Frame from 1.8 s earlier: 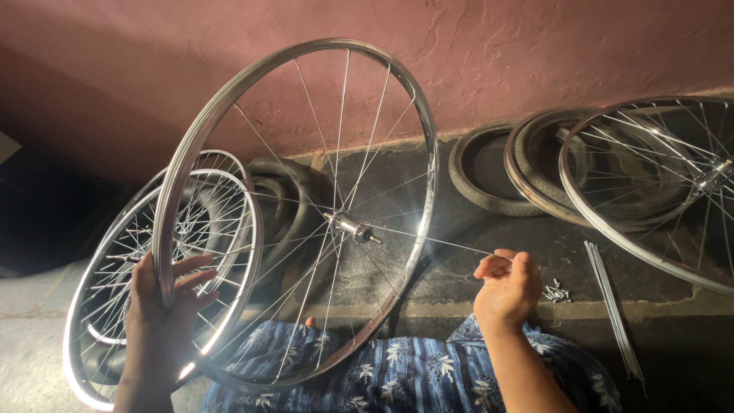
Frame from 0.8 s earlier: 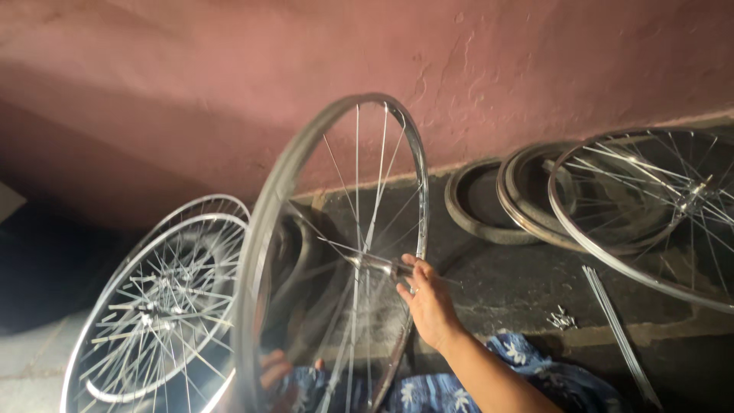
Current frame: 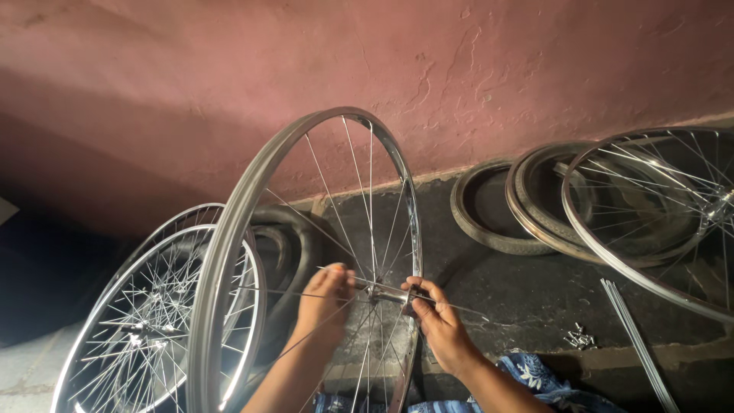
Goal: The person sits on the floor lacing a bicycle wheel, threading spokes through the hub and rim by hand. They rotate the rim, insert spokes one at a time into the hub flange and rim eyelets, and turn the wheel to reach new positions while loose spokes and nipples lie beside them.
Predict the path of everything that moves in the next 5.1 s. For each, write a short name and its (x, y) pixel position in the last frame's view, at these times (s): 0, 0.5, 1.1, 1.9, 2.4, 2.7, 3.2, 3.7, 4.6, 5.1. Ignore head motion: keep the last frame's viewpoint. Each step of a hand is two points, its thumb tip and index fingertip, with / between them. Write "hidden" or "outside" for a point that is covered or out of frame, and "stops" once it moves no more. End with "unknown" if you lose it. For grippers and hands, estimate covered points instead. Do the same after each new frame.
partly laced silver bicycle wheel: (382, 291) (381, 282) (375, 276) (379, 280) (378, 317) (390, 310) (387, 309) (419, 277) (397, 271) (414, 272)
thin steel spoke: (419, 296) (323, 241) (356, 201) (331, 263) (305, 321) (312, 361) (288, 370) (346, 284) (325, 294) (358, 295)
left hand: (335, 268)/(340, 266) (265, 217)/(270, 212) (363, 133)/(340, 130) (277, 270)/(303, 255) outside/(255, 380) outside (215, 407)/(215, 348) (277, 291)/(288, 238) (271, 348)/(281, 319) (310, 342)/(317, 325)
right hand: (416, 301)/(408, 282) (413, 293)/(406, 271) (401, 291)/(395, 266) (408, 292)/(403, 286) (404, 324)/(400, 322) (413, 322)/(410, 318) (407, 320)/(405, 316) (437, 290)/(435, 283) (609, 277)/(615, 268) (561, 336)/(584, 328)

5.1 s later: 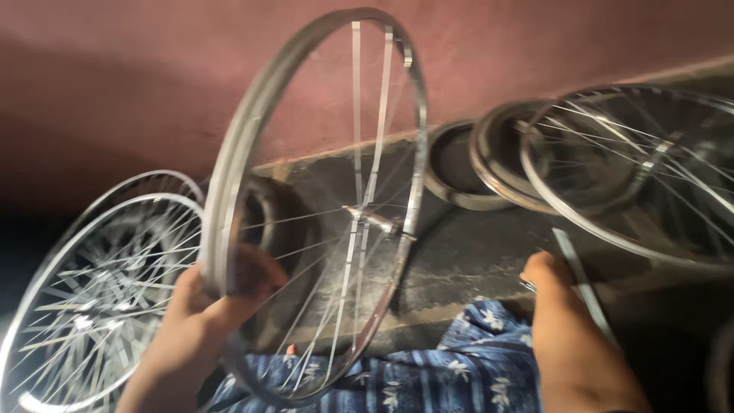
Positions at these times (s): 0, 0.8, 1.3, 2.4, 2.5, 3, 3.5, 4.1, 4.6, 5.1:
partly laced silver bicycle wheel: (367, 218) (346, 225) (356, 292) (324, 311) (313, 310) (294, 338) (274, 370) (269, 372) (274, 356) (300, 314)
thin steel spoke: (307, 247) (290, 248) hidden hidden hidden hidden hidden hidden hidden hidden
small metal spoke nipple: hidden (500, 245) hidden hidden outside outside outside outside hidden hidden
left hand: (256, 299)/(263, 281) (255, 314)/(254, 261) (388, 396)/(370, 361) (375, 405)/(388, 398) (369, 395)/(381, 388) (358, 412)/(372, 398) (355, 410)/(370, 391) (345, 412)/(362, 390) (355, 405)/(370, 392) (354, 405)/(369, 400)
right hand: (514, 275)/(535, 266) (500, 227)/(501, 219) outside outside outside outside outside outside outside outside

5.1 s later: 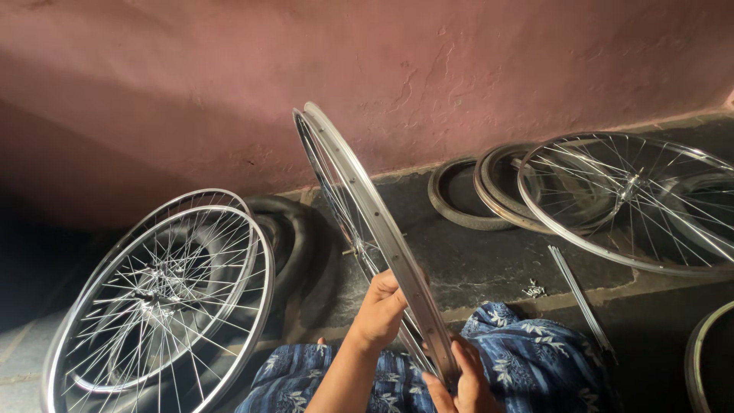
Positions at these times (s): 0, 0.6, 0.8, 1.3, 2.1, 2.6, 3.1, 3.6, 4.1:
partly laced silver bicycle wheel: (374, 244) (376, 243) (378, 244) (377, 243) (373, 230) (359, 235) (363, 243) (397, 234) (388, 229)
left hand: (416, 288)/(424, 291) (415, 282)/(429, 281) (417, 290)/(425, 274) (417, 284)/(427, 254) (377, 282)/(357, 245) (337, 282)/(296, 249) (299, 366)/(273, 312) (323, 349)/(301, 286) (300, 327)/(275, 268)
right hand: (426, 373)/(458, 340) (423, 370)/(453, 334) (424, 371)/(455, 335) (427, 371)/(452, 334) (385, 362)/(399, 310) (356, 406)/(342, 377) (526, 288)/(529, 272) (585, 294)/(599, 304) (616, 290)/(618, 299)

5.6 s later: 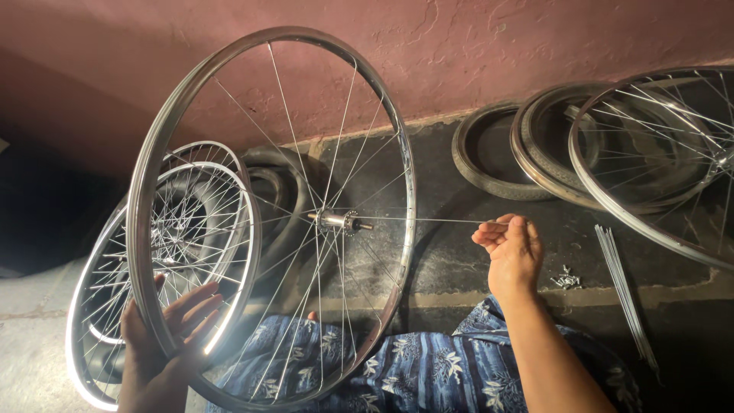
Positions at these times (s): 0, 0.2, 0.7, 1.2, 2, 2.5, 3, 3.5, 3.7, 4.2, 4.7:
partly laced silver bicycle wheel: (330, 219) (329, 222) (334, 224) (327, 230) (315, 237) (309, 239) (304, 237) (302, 240) (300, 242) (297, 243) (280, 266)
thin steel spoke: (422, 219) (421, 221) (393, 221) (351, 232) (256, 244) (214, 232) (190, 219) (210, 238) (207, 264) (227, 284) (209, 314)
left hand: (202, 347)/(158, 275) (203, 357)/(157, 280) (204, 366)/(162, 293) (198, 329)/(205, 295) (214, 234)/(218, 230) (145, 228)/(133, 211) (211, 198)/(156, 197) (174, 203)/(202, 193) (160, 211)/(188, 208) (170, 311)/(194, 293) (167, 380)/(163, 348)
right hand: (519, 218)/(504, 220) (517, 221)/(502, 222) (475, 214)/(460, 218) (341, 235)/(360, 208) (327, 241)/(354, 207) (320, 245)/(332, 230) (317, 245)/(328, 240) (315, 247)/(325, 242) (312, 246)/(323, 240) (320, 248)/(329, 240) (360, 245)/(369, 218)

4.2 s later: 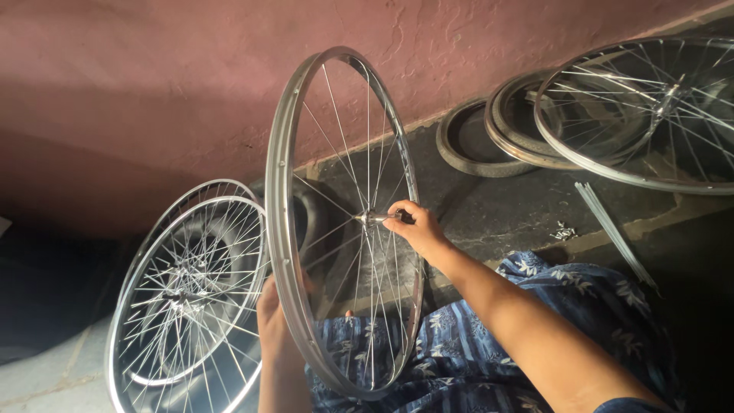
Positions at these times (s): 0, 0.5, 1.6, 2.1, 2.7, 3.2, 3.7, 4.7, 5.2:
partly laced silver bicycle wheel: (369, 217) (380, 220) (387, 170) (385, 192) (394, 213) (370, 230) (372, 233) (364, 238) (364, 235)
thin steel spoke: (327, 255) (335, 265) (335, 193) hidden hidden hidden hidden hidden hidden
small metal spoke nipple: hidden hidden hidden (453, 275) (452, 315) (451, 361) (453, 286) (413, 265) (412, 263)
left hand: (292, 280)/(301, 268) (319, 316)/(307, 297) (294, 228)/(300, 215) (347, 263)/(345, 248) (421, 269)/(432, 261) (424, 267)/(421, 263) (420, 269)/(426, 267) (412, 262)/(417, 257) (414, 261)/(420, 259)
right hand: (383, 222)/(387, 216) (413, 213)/(414, 194) (541, 202)/(542, 203) (464, 266)/(461, 268) (446, 389)/(445, 380) (465, 383)/(462, 373) (461, 291)/(459, 278) (423, 283)/(414, 268) (421, 279)/(415, 266)

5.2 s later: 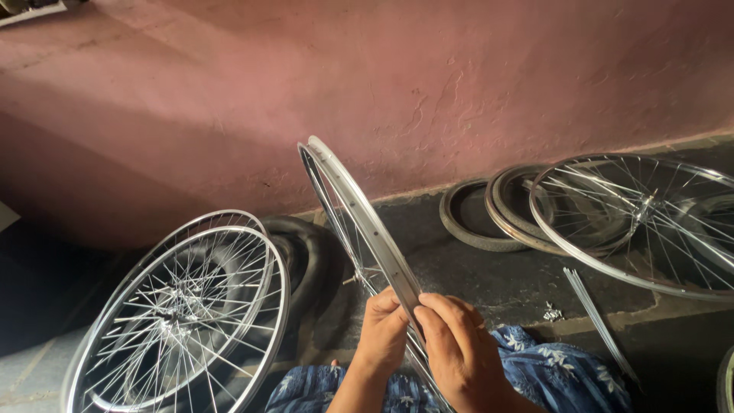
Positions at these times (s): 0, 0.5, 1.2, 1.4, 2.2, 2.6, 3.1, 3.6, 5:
left hand: (416, 306)/(420, 305) (413, 305)/(417, 302) (418, 302)/(426, 304) (419, 304)/(423, 299) (411, 303)/(419, 302) (412, 307)/(411, 273) (404, 302)/(410, 269) (392, 297)/(404, 278) (282, 350)/(287, 323)
right hand: (423, 319)/(421, 303) (422, 329)/(418, 308) (447, 346)/(431, 319) (446, 347)/(436, 322) (448, 377)/(455, 351) (449, 375)/(455, 347) (442, 373)/(445, 345) (430, 375)/(419, 341) (507, 329)/(506, 309)

